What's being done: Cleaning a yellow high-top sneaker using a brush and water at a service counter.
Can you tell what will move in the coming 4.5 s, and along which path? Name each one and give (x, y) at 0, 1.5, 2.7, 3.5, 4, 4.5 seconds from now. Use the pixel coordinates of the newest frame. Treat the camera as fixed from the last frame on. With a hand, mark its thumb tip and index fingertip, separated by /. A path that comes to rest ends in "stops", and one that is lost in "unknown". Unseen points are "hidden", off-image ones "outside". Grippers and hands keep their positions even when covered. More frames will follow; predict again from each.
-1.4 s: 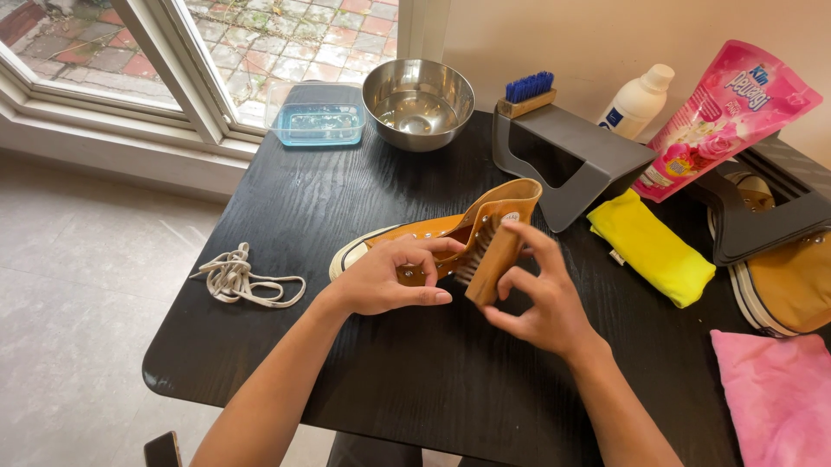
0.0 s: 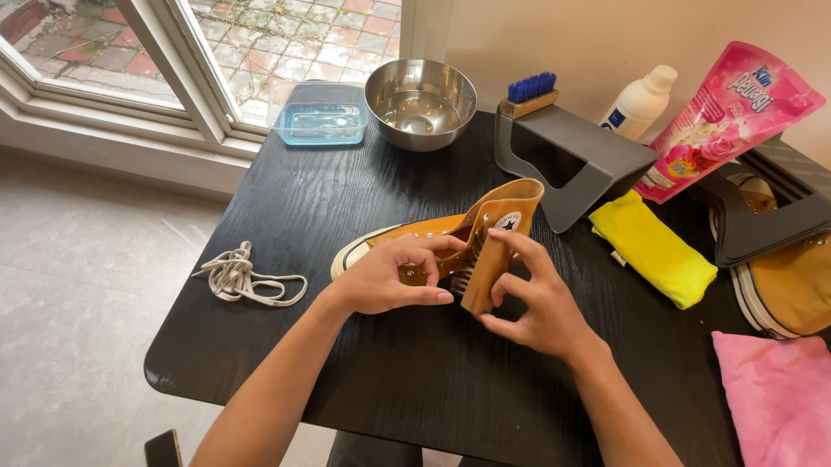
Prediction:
wooden brush with brown bristles: (484, 272) (486, 273) (485, 273) (515, 247) (535, 239) (549, 236)
right hand: (476, 311)/(499, 302) (481, 313)/(504, 302) (477, 315)/(503, 303) (494, 283)/(528, 288) (512, 270)/(546, 276) (523, 265)/(554, 274)

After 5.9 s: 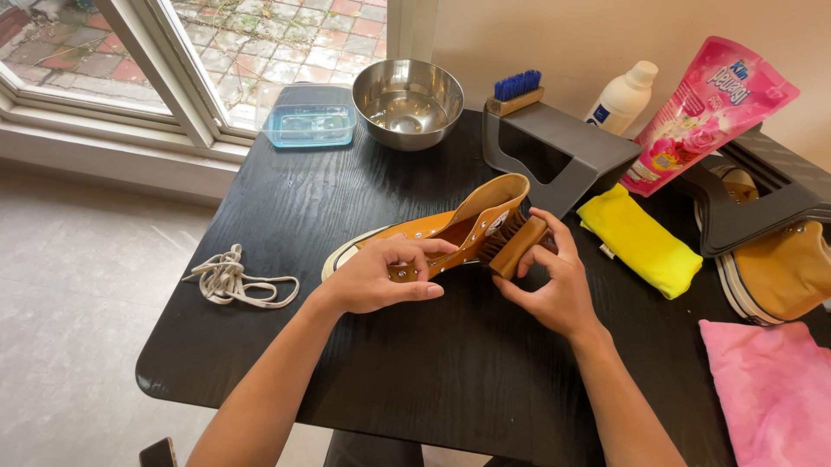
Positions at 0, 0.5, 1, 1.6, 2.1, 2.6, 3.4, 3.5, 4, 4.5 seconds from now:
wooden brush with brown bristles: (515, 244) (514, 245) (513, 247) (521, 239) (519, 242) (525, 240) (542, 234) (555, 227) (543, 235) (528, 240)
left hand: (444, 291)/(427, 290) (444, 291)/(427, 289) (445, 293)/(429, 290) (445, 293)/(427, 290) (444, 292)/(429, 289) (445, 292)/(429, 289) (438, 295)/(418, 297) (440, 297)/(419, 300) stops
right hand: (495, 279)/(525, 278) (496, 281)/(525, 278) (494, 286)/(524, 281) (496, 271)/(528, 271) (497, 277)/(528, 273) (502, 270)/(533, 269) (517, 262)/(553, 263) (525, 249)/(560, 253) (509, 259)/(552, 266) (496, 268)/(539, 271)

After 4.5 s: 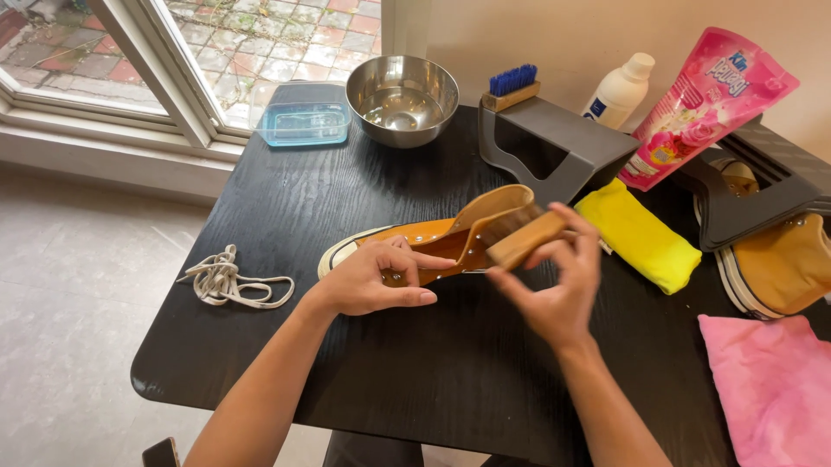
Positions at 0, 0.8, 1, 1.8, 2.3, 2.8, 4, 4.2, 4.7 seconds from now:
yellow high-top sneaker: (431, 240) (432, 239) (431, 239) (430, 239) (432, 239) (432, 239) (429, 239) (428, 237) (419, 227)
left hand: (433, 298)/(414, 304) (434, 302)/(419, 300) (437, 304)/(420, 298) (437, 300)/(423, 298) (436, 299)/(422, 297) (438, 298)/(426, 297) (433, 296)/(425, 290) (433, 293)/(423, 287) (425, 265)/(412, 267)
right hand: (491, 267)/(534, 269) (502, 263)/(540, 258) (502, 261)/(543, 258) (512, 261)/(546, 260) (510, 264)/(545, 263) (511, 263)/(544, 264) (501, 267)/(541, 263) (496, 267)/(536, 264) (487, 260)/(526, 257)

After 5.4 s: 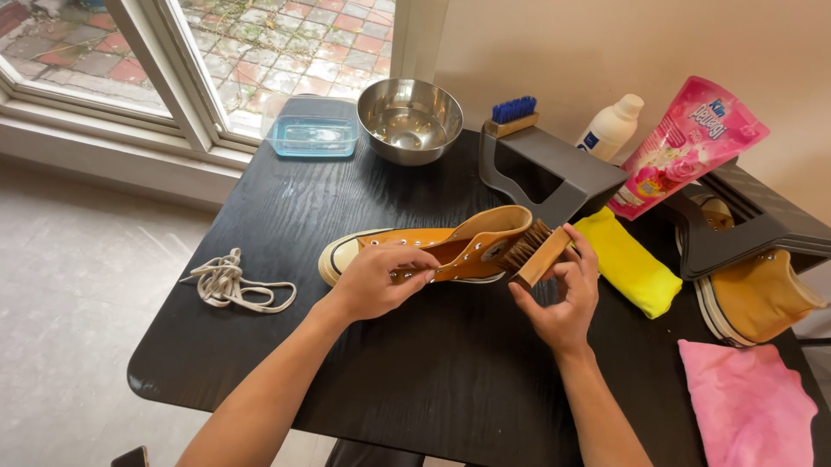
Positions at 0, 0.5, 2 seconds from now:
left hand: (432, 276)/(438, 267) (430, 278)/(436, 268) (438, 295)/(455, 264)

